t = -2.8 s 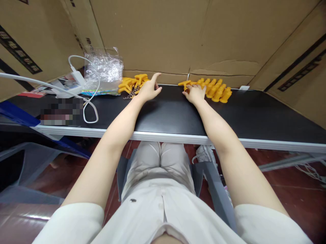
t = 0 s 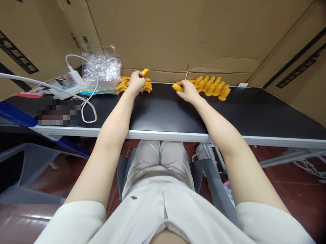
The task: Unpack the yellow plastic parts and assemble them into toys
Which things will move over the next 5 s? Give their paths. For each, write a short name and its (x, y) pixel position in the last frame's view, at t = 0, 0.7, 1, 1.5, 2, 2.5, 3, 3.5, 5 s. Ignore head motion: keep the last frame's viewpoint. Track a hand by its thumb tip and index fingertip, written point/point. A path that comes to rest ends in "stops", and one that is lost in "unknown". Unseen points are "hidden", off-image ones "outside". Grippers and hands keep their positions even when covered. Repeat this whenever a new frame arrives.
yellow T-handle corkscrew: (143, 73) (151, 74) (159, 81) (156, 83) (157, 81) (158, 81) stops
yellow plastic sleeve: (178, 87) (171, 88) (173, 87) (172, 86) (173, 86) (174, 84) (173, 83) stops
left hand: (147, 78)/(145, 76) (151, 76)/(151, 74) (159, 87)/(160, 82) (155, 87)/(159, 81) (154, 87)/(158, 78) (156, 87)/(157, 78) (156, 85)/(158, 76) (159, 85)/(159, 76) (160, 84)/(160, 76)
right hand: (178, 92)/(176, 87) (170, 93)/(169, 88) (172, 91)/(170, 87) (168, 90)/(168, 84) (170, 94)/(175, 84) (174, 73)/(175, 88) (172, 72)/(177, 84) (177, 66)/(175, 85) (176, 67)/(173, 81)

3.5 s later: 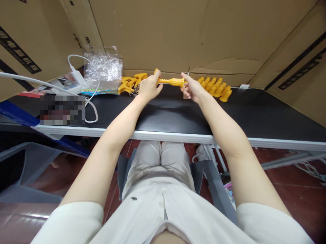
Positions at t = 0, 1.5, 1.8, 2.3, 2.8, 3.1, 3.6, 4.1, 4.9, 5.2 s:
yellow T-handle corkscrew: (160, 80) (161, 80) (160, 79) (161, 79) (181, 77) (180, 79) (179, 83) stops
yellow plastic sleeve: (177, 82) (177, 83) (176, 81) (177, 82) (186, 87) (182, 88) stops
yellow T-handle corkscrew: hidden hidden hidden hidden hidden hidden hidden hidden (134, 76) (143, 77)
yellow plastic sleeve: hidden hidden hidden hidden hidden hidden hidden hidden (190, 95) (178, 96)
left hand: (160, 85)/(160, 76) (162, 85)/(161, 77) (161, 84)/(160, 77) (164, 87)/(162, 75) (163, 94)/(165, 80) (163, 94)/(164, 85) (163, 94)/(164, 88) (140, 87)/(139, 83) (141, 74)/(141, 72) (151, 73)/(150, 70)
right hand: (179, 67)/(176, 86) (178, 68)/(175, 82) (178, 67)/(174, 81) (177, 67)/(175, 81) (184, 81)/(185, 77) (182, 90)/(177, 84) (180, 93)/(181, 82) unknown

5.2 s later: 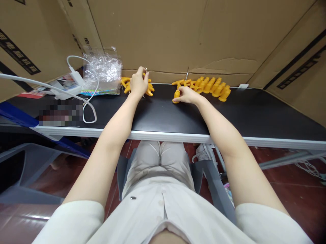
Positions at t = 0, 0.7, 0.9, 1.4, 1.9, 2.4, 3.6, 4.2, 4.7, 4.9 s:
yellow T-handle corkscrew: (142, 77) (158, 92) (159, 93) (160, 93) (158, 88) (156, 85) (157, 84) stops
yellow plastic sleeve: (177, 96) (178, 92) (176, 92) (175, 90) (174, 90) (174, 87) (174, 84) (176, 83) (173, 82) (173, 83)
left hand: (150, 74)/(149, 71) (159, 96)/(160, 95) (160, 96)/(160, 96) (161, 96)/(161, 95) (160, 92)/(160, 88) (156, 89)/(159, 82) (158, 87)/(160, 82) (157, 85)/(160, 78) (157, 85)/(156, 81) (155, 87)/(157, 82)
right hand: (173, 101)/(178, 96) (178, 98)/(177, 92) (176, 96)/(174, 92) (175, 96)/(173, 91) (170, 94)/(171, 88) (168, 93)/(174, 86) (173, 73)/(181, 87) (175, 70)/(179, 87) (171, 85)/(178, 80) (171, 81)/(178, 85)

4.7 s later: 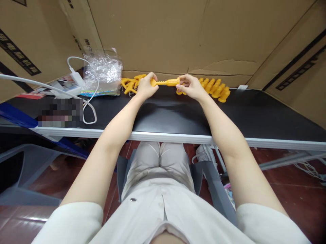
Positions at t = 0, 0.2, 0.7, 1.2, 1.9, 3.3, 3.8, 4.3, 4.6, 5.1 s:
left hand: (157, 86)/(156, 82) (155, 88)/(157, 83) (155, 87)/(157, 81) (158, 88)/(159, 82) (160, 88)/(158, 82) (164, 88)/(159, 82) (162, 88)/(162, 81) stops
right hand: (171, 86)/(178, 81) (171, 82)/(178, 86) (173, 72)/(179, 88) (176, 75)/(179, 87) (171, 80)/(177, 81) (171, 89)/(172, 83) (173, 90)/(174, 85) stops

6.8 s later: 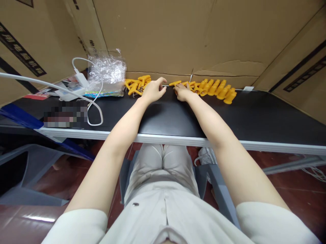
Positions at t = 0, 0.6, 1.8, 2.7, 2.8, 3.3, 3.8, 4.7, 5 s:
yellow T-handle corkscrew: hidden hidden hidden (129, 84) (128, 84) (144, 90) (144, 77) (156, 78) (161, 82)
yellow plastic sleeve: hidden hidden (212, 91) (199, 97) (194, 97) (184, 96) (184, 95) (179, 92) (177, 93)
left hand: (164, 89)/(167, 84) (164, 89)/(167, 85) (164, 91)/(167, 86) (146, 89)/(144, 83) (144, 93)/(142, 86) (148, 97)/(148, 91) (147, 84)/(141, 79) (166, 83)/(159, 76) (167, 87)/(163, 78)
right hand: (178, 95)/(173, 88) (172, 91)/(173, 82) (209, 84)/(208, 87) (197, 93)/(200, 92) (191, 93)/(194, 94) (180, 100)/(183, 98) (181, 101)/(182, 98) (178, 98)/(178, 95) (176, 98)/(176, 94)

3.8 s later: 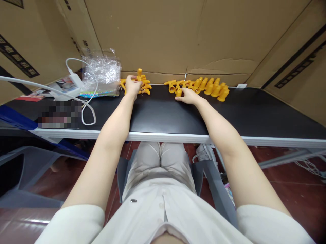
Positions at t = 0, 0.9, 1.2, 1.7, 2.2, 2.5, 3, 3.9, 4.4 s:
yellow T-handle corkscrew: (139, 76) (150, 77) (155, 80) (157, 86) (158, 87) (155, 84) (156, 83) (158, 84) (158, 85)
yellow plastic sleeve: (179, 94) (174, 91) (172, 91) (174, 88) (174, 86) (172, 84) (174, 82) stops
left hand: (143, 83)/(136, 78) (160, 81)/(154, 75) (162, 85)/(157, 77) (162, 92)/(157, 77) (157, 92)/(160, 84) (153, 91)/(156, 84) (156, 90)/(160, 82) (157, 90)/(161, 82) (159, 91)/(162, 83)
right hand: (176, 99)/(177, 96) (173, 97)/(173, 93) (171, 96)/(171, 93) (170, 92)/(171, 89) (170, 91)/(171, 83) (168, 90)/(173, 81) (175, 73)/(175, 88) stops

